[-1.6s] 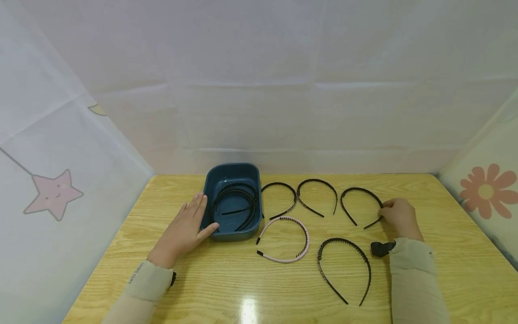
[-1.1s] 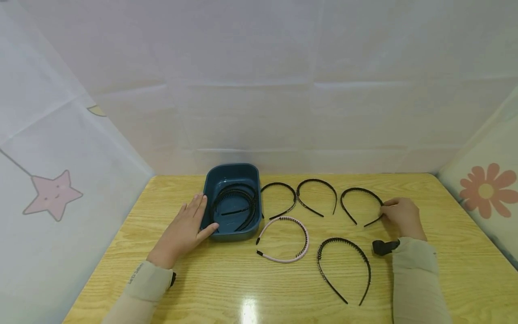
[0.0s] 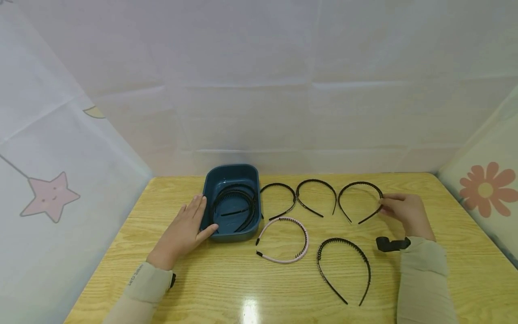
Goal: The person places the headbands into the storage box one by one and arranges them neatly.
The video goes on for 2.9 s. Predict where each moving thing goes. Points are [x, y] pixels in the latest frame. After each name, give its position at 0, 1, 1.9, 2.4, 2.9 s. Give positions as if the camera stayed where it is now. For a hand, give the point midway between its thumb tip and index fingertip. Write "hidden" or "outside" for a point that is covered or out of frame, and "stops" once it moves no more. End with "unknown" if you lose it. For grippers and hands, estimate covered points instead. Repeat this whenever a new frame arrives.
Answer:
black toothed headband: [360, 201] [341, 190] [317, 185] [299, 187] [280, 189]
right hand: [374, 198] [357, 188] [332, 185] [314, 188] [294, 189]

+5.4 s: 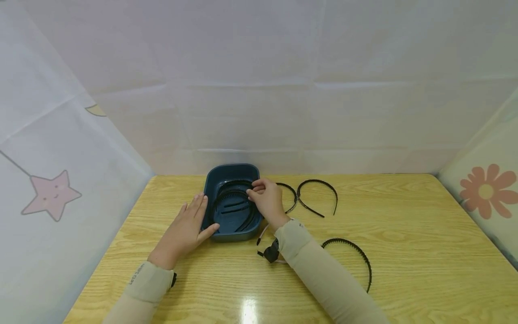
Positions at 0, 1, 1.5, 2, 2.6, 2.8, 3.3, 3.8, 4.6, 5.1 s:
black headband with pale studs: [346, 267] [346, 267] [346, 267] [346, 267] [346, 269] [346, 269] [346, 266] [336, 253] [313, 232] [298, 216]
right hand: [242, 188] [266, 204] [302, 217] [322, 233] [328, 242] [328, 242] [328, 238] [329, 227] [317, 210] [308, 199]

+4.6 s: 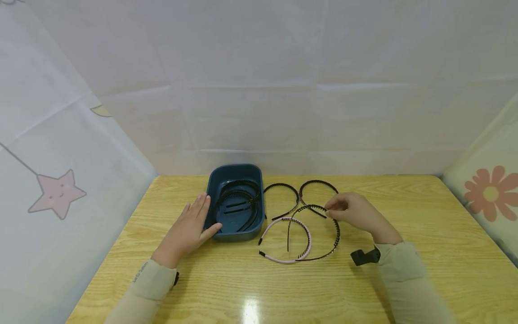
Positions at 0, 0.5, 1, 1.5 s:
black headband with pale studs: [314, 232] [299, 217] [287, 202] [268, 193]
right hand: [319, 211] [310, 200] [298, 187] [279, 179]

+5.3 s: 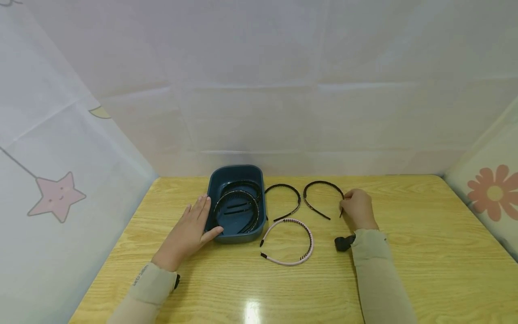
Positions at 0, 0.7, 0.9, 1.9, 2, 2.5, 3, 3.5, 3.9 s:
dark headband with pink accent: [324, 199] [323, 199] [322, 198] [319, 182] [317, 180] [303, 177] [287, 176] [267, 179] [251, 181]
right hand: [336, 200] [336, 199] [335, 197] [333, 183] [332, 183] [318, 180] [301, 181] [281, 184] [264, 186]

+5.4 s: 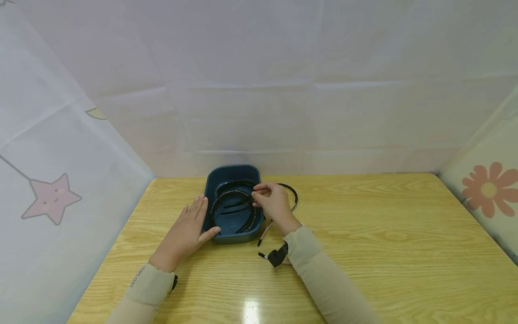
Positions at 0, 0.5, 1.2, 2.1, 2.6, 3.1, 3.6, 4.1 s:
pink toothed headband: [280, 241] [280, 241] [280, 241] [286, 241] [292, 239] [296, 233] [295, 222] [289, 210]
right hand: [246, 191] [263, 197] [288, 216] [294, 226] [297, 222] [301, 213] [302, 204] [297, 193]

